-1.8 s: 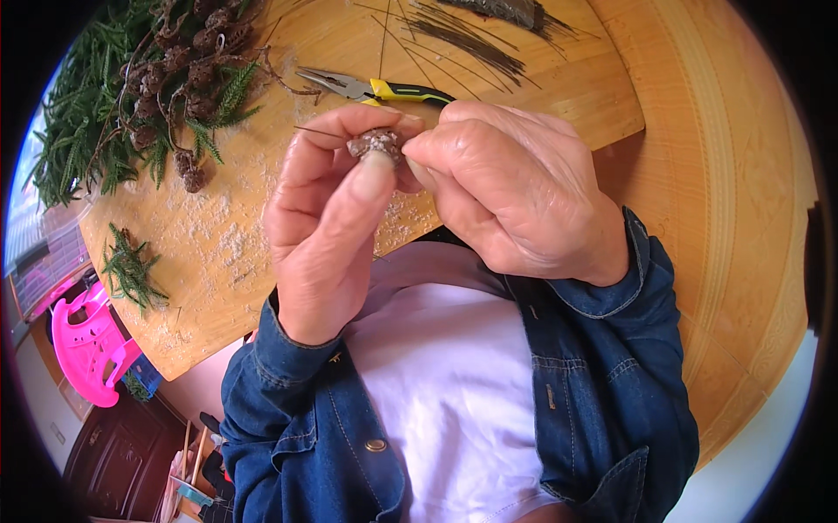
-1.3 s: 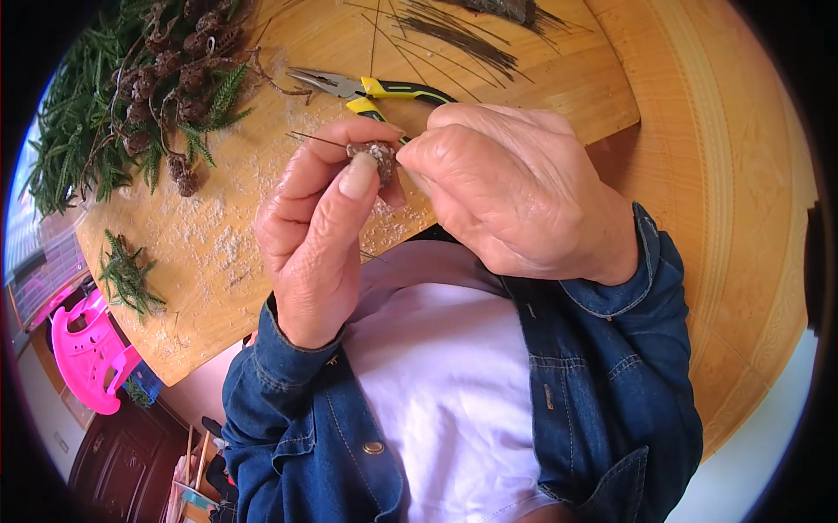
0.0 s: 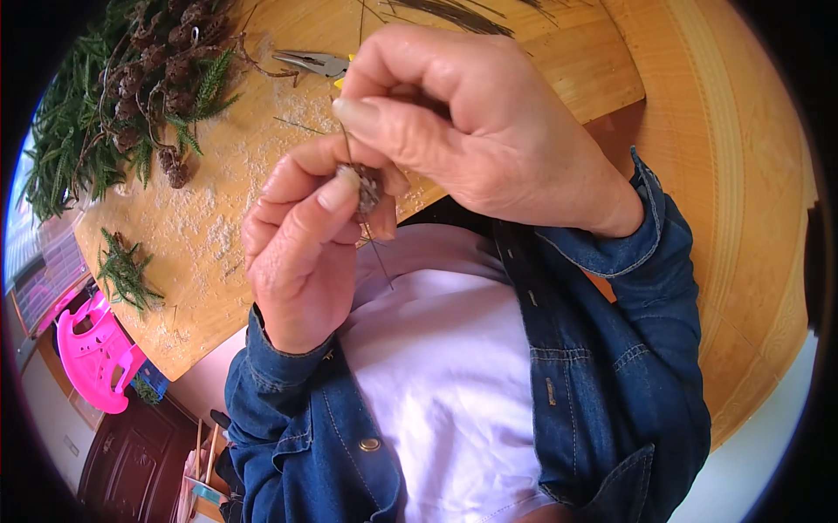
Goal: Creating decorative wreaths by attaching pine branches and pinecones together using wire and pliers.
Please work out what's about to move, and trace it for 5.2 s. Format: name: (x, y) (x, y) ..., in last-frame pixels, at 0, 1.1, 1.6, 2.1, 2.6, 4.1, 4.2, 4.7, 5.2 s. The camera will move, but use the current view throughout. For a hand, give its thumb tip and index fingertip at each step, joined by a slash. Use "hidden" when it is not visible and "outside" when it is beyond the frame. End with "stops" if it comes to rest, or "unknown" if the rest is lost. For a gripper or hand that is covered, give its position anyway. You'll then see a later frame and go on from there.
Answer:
small frosted pinecone: (364, 188) (359, 181) (388, 213) (363, 225) (362, 227) (332, 205) (333, 206) (347, 213) (374, 228)
thin dark wire: (351, 160) (341, 154) (412, 209) (383, 218) (386, 224) (355, 208) (356, 209) (377, 225) (381, 213)
left hand: (327, 186)/(369, 147) (322, 174)/(361, 137) (400, 226)/(404, 188) (385, 244)/(382, 210) (380, 243)/(371, 202) (352, 217)/(338, 186) (352, 219)/(338, 188) (368, 227)/(351, 190) (392, 250)/(382, 209)
right hand: (365, 126)/(370, 120) (417, 210)/(427, 193) (404, 184)/(437, 175) (388, 157)/(402, 151) (347, 174)/(376, 177) (418, 209)/(423, 230) (415, 215)/(425, 235) (408, 226)/(430, 242) (371, 207)/(404, 213)

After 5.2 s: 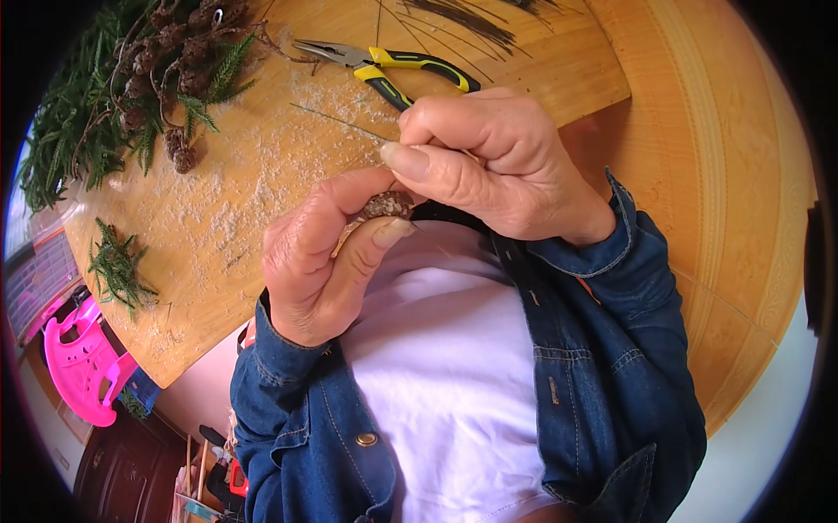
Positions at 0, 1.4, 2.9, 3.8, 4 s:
small frosted pinecone: (386, 205) (407, 206) (376, 199) (302, 213) (303, 205)
thin dark wire: (397, 187) (424, 197) hidden hidden hidden
left hand: (404, 227)/(394, 187) (406, 222)/(413, 182) (372, 206)/(387, 191) (303, 232)/(331, 203) (309, 229)/(321, 194)
right hand: (394, 172)/(420, 184) (433, 214)/(455, 210) (391, 198)/(405, 199) (310, 220)/(309, 187) (314, 209)/(331, 178)

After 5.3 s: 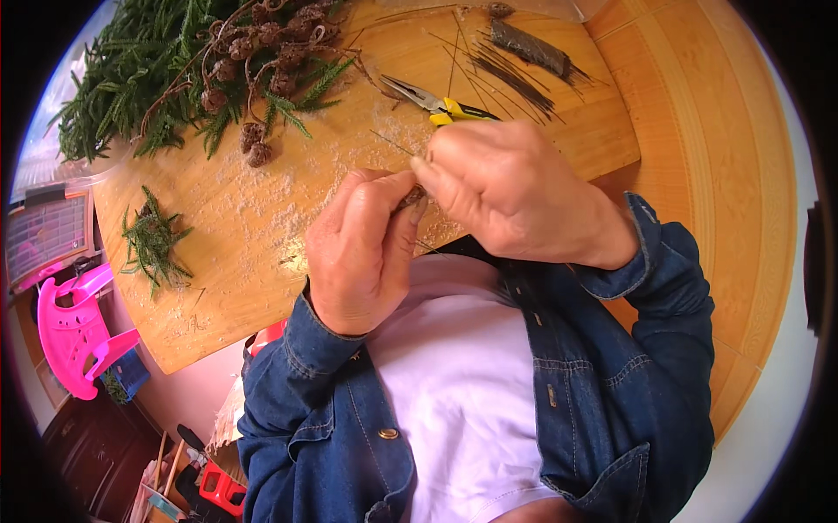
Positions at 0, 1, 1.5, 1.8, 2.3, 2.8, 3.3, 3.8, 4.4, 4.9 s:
small frosted pinecone: (414, 196) (420, 195) (412, 196) (418, 196) (435, 151) (474, 116) (444, 135) (452, 149) (467, 143) (459, 153)
thin dark wire: hidden (391, 204) (381, 196) (387, 186) (420, 144) (474, 83) (442, 103) (454, 125) (478, 114) (465, 129)
green pine sprig: hidden hidden hidden (189, 51) (187, 73) (307, 157) (361, 134) (377, 126) (397, 119) (394, 122)
left hand: (411, 209)/(408, 186) (288, 181)/(285, 168) (143, 47)/(146, 53) (171, 42)/(160, 51) (121, 120)/(138, 113) (256, 126)/(276, 120) (294, 117)/(306, 108) (320, 145)/(303, 97) (322, 174)/(314, 119) (340, 161)/(334, 137)
right hand: (430, 188)/(459, 177) (412, 212)/(401, 195) (405, 218)/(403, 189) (413, 218)/(408, 189) (420, 181)/(412, 150) (480, 110)/(449, 85) (447, 141)/(416, 125) (459, 159)/(429, 126) (475, 148)/(451, 113) (460, 160)/(446, 134)

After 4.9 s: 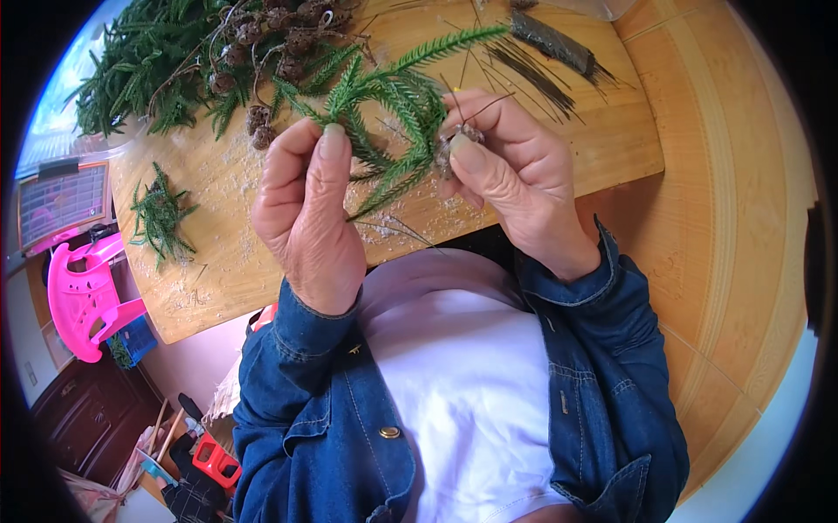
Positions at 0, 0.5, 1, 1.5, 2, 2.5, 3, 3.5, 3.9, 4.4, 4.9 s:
small frosted pinecone: (456, 146) (439, 172) (446, 169) (442, 168) (435, 168) (445, 155) (409, 206) (404, 200) (399, 196) stops
thin dark wire: (463, 120) (435, 151) (421, 152) (421, 152) (412, 157) (399, 175) (387, 192) (381, 189) (365, 181) (346, 172) (356, 169)
green pine sprig: (388, 111) (367, 133) (383, 171) (390, 170) (388, 170) (389, 166) (371, 161) (364, 163) (372, 167) (374, 177) (383, 177)
left hand: (331, 148)/(328, 125) (321, 162)/(316, 130) (357, 182)/(348, 158) (355, 173)/(358, 134) (357, 171)/(355, 133) (363, 183)/(356, 163) (340, 182)/(331, 169) (343, 191)/(330, 181) (361, 197)/(345, 184) (360, 206)/(352, 185) (368, 197)/(358, 180)
right hand: (454, 153)/(444, 125) (433, 186)/(418, 152) (433, 192)/(433, 162) (424, 189)/(440, 162) (424, 190)/(420, 157) (431, 171)/(426, 138) (396, 224)/(406, 196) (392, 219)/(400, 195) (391, 213)/(398, 193) (380, 222)/(376, 158) (384, 219)/(385, 161)

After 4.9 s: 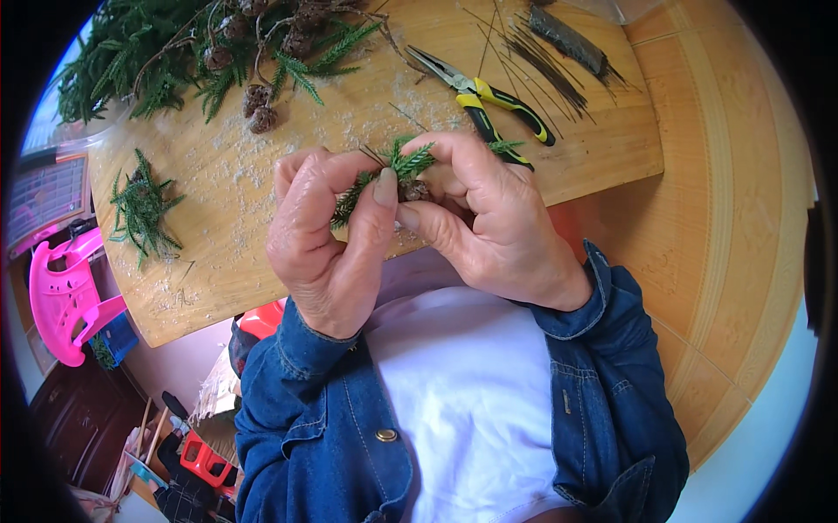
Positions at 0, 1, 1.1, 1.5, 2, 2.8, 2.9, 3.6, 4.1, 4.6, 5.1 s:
small frosted pinecone: (414, 191) (382, 233) (379, 238) (367, 255) (384, 251) (384, 231) (373, 240) (390, 243) (381, 264) (362, 243) (398, 246)
thin dark wire: (373, 156) (377, 160) (370, 166) hidden hidden hidden hidden hidden hidden (366, 198) (355, 162)
green pine sprig: (403, 166) (398, 195) (400, 204) (402, 247) (402, 227) (376, 184) (385, 203) (379, 191) (393, 242) (381, 208) (375, 188)
left hand: (385, 187)/(375, 168) (389, 190)/(384, 177) (382, 193)/(374, 184) (371, 195)/(379, 200) (383, 226)/(377, 208) (370, 210)/(369, 191) (360, 210)/(359, 194) (384, 234)/(387, 211) (378, 240)/(381, 215) (357, 219)/(356, 197) (385, 232)/(394, 214)
right hand: (401, 212)/(406, 148) (389, 164)/(404, 159) (383, 164)/(398, 159) (391, 191)/(398, 183) (384, 195)/(394, 179) (392, 211)/(416, 200) (410, 213)/(427, 189) (412, 219)/(431, 204) (419, 217)/(431, 194) (432, 202)/(461, 181) (423, 222)/(426, 205)

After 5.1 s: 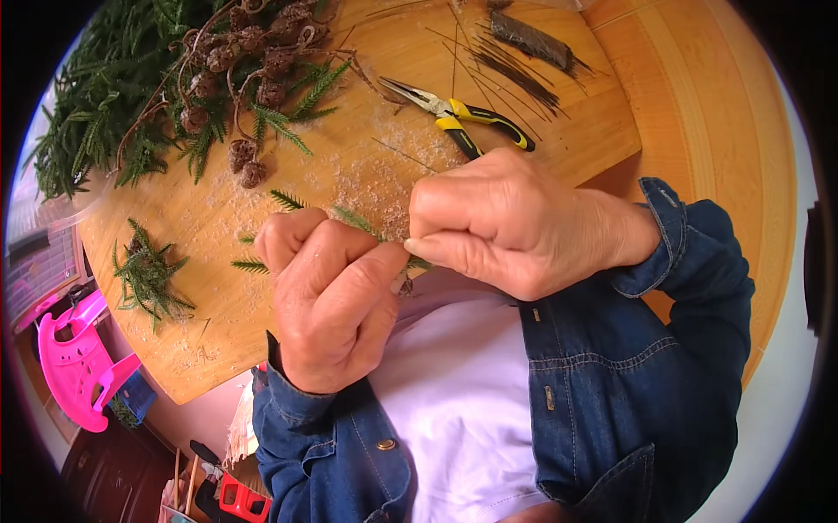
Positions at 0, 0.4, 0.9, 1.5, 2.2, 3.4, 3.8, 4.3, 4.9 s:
small frosted pinecone: (405, 282) (368, 260) (364, 268) (346, 284) (345, 295) (330, 288) (329, 275) (302, 318) (300, 311)
thin dark wire: (350, 212) (337, 186) (350, 193) (334, 194) (332, 203) (310, 219) (306, 231) (301, 249) hidden
green pine sprig: (373, 233) (367, 219) (371, 232) (363, 247) (367, 256) (357, 261) (364, 260) (333, 282) (327, 283)
yellow and black needle-nose pliers: (448, 112) (448, 112) (468, 115) (473, 219) (454, 221) (430, 224) (420, 235) (436, 240) (410, 245)
left hand: (390, 271)/(395, 254) (335, 224)/(329, 201) (335, 223)/(334, 206) (321, 220)/(327, 205) (312, 230)/(320, 215) (299, 235)/(308, 217) (302, 226)/(305, 208) (286, 277)/(285, 231) (275, 270)/(276, 236)
right hand: (425, 259)/(424, 243) (492, 168)/(504, 126) (513, 174)/(509, 142) (529, 276)/(508, 234) (521, 277)/(486, 239) (498, 255)/(470, 234) (489, 251)/(461, 241) (528, 285)/(478, 247) (509, 293)/(455, 258)

